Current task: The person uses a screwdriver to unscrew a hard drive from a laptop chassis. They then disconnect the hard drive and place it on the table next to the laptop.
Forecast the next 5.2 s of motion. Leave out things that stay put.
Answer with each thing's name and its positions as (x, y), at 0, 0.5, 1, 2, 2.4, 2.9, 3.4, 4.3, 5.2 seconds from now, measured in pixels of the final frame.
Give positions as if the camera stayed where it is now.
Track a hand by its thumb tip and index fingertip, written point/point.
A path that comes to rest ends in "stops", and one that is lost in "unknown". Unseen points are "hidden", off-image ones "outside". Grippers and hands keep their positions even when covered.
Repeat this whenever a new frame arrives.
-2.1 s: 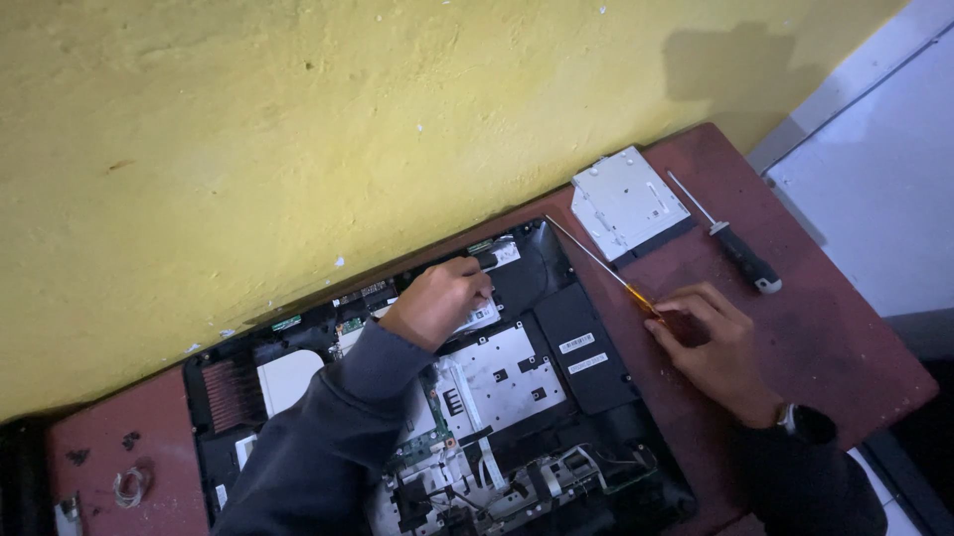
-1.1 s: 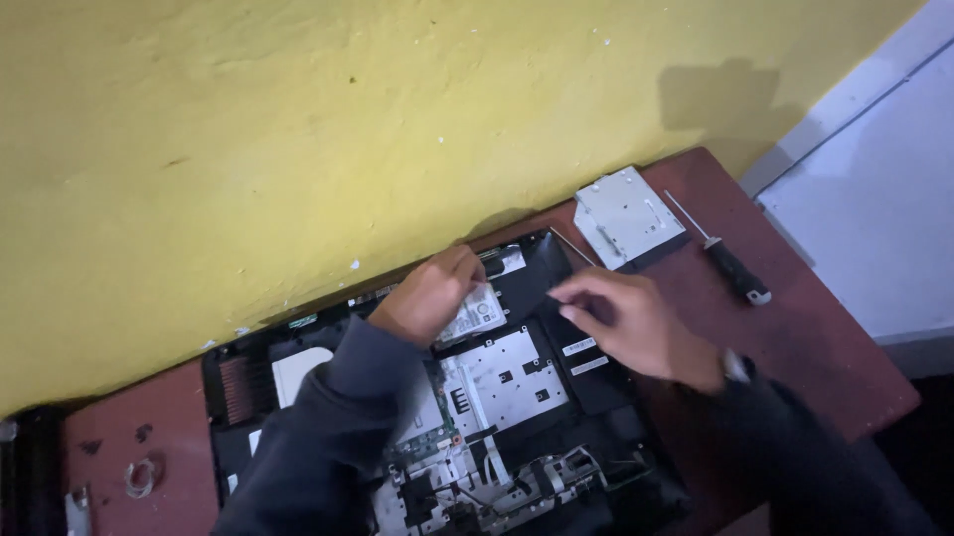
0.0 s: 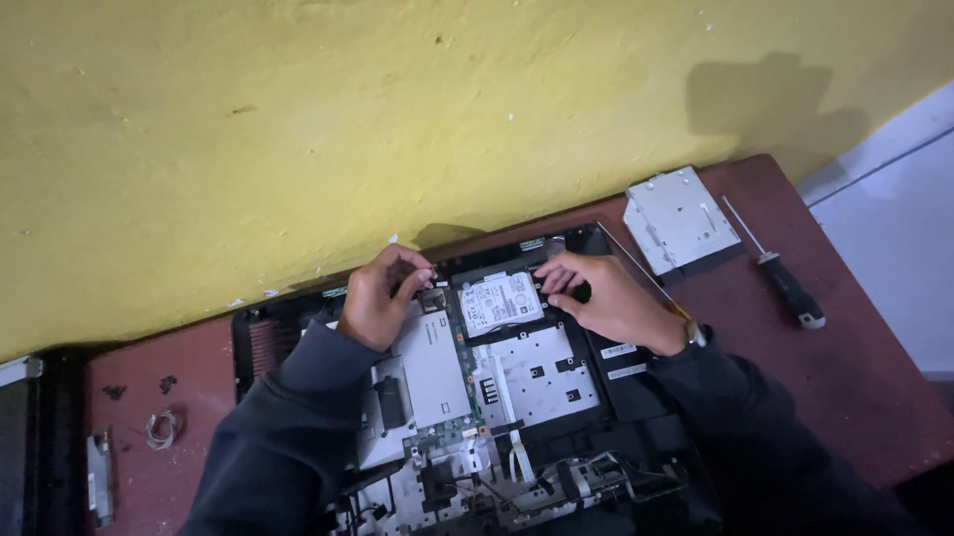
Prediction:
hard drive with white label: (501, 302) (499, 303) (498, 303) (499, 299) (498, 300) (499, 301) (514, 294) (520, 292) (754, 298)
right hand: (551, 299)/(538, 278) (545, 303)/(532, 271) (549, 300)/(541, 278) (536, 290)/(535, 272) (535, 290)/(533, 270) (537, 289)/(543, 283) (549, 278)/(558, 271) (532, 284)/(538, 248) (766, 326)/(782, 310)

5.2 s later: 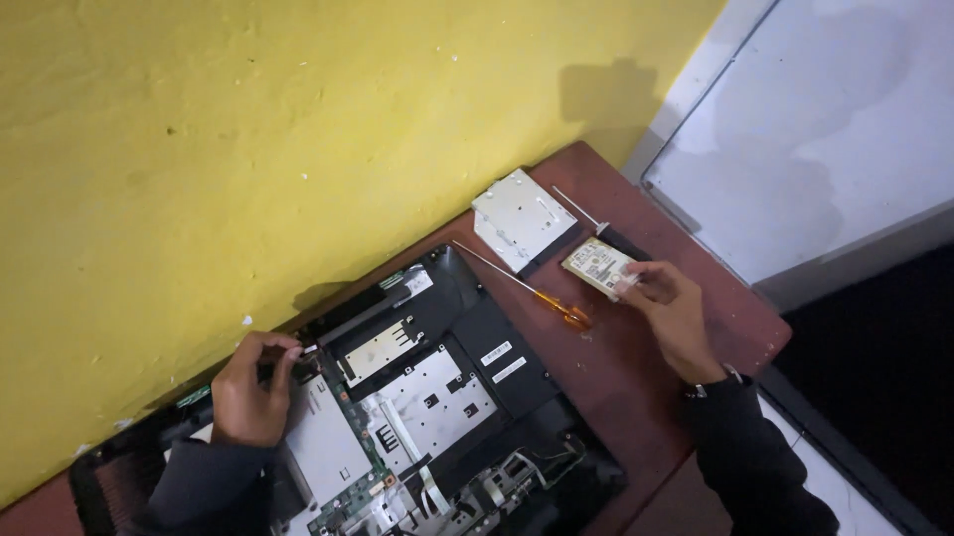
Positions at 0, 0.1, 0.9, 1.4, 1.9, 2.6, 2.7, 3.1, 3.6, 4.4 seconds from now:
left hand: (294, 351)/(292, 347) (294, 352)/(292, 346) (292, 352)/(291, 347) (292, 352)/(292, 347) (412, 322)/(413, 320) (612, 267)/(607, 274) (608, 269)/(600, 278) (598, 273)/(594, 283) (570, 263)/(578, 267) (368, 403)/(366, 381)
right hand: (618, 289)/(627, 271) (606, 307)/(620, 267) (598, 307)/(625, 263) (601, 305)/(621, 275) (629, 289)/(640, 280) (636, 292)/(638, 288) (636, 294)/(637, 289) (635, 298)/(636, 292) (634, 296)/(638, 288) (548, 316)/(542, 302)

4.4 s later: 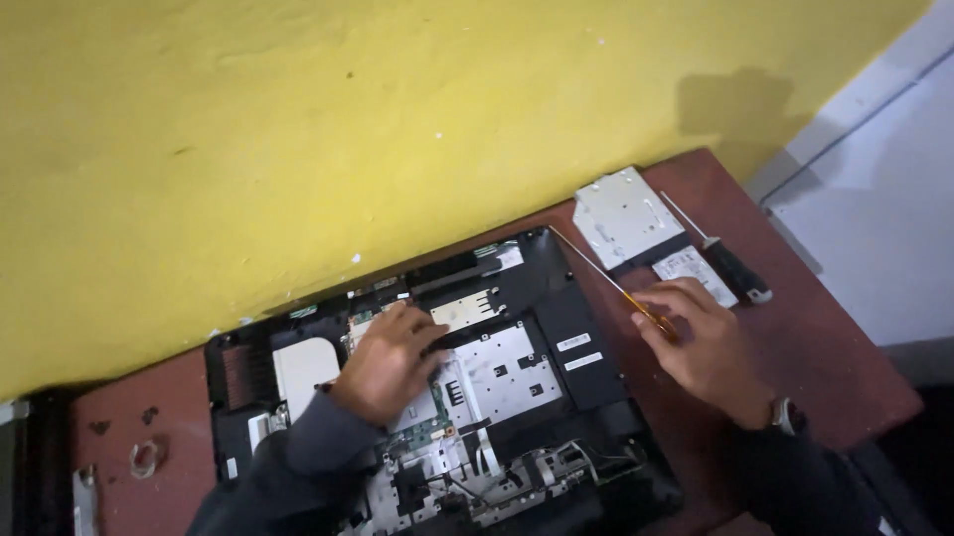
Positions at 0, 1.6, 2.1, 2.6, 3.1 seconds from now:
orange-handled screwdriver: (620, 290) (630, 294) (347, 404) (377, 394) (376, 394)
left hand: (440, 354)/(443, 335) (387, 425)/(364, 383) (357, 436)/(367, 401) (397, 428)/(401, 420) (393, 425)/(397, 417)
right hand: (633, 314)/(631, 299) (665, 323)/(656, 281) (391, 410)/(362, 346) (348, 409)/(315, 347) (349, 407)/(321, 343)

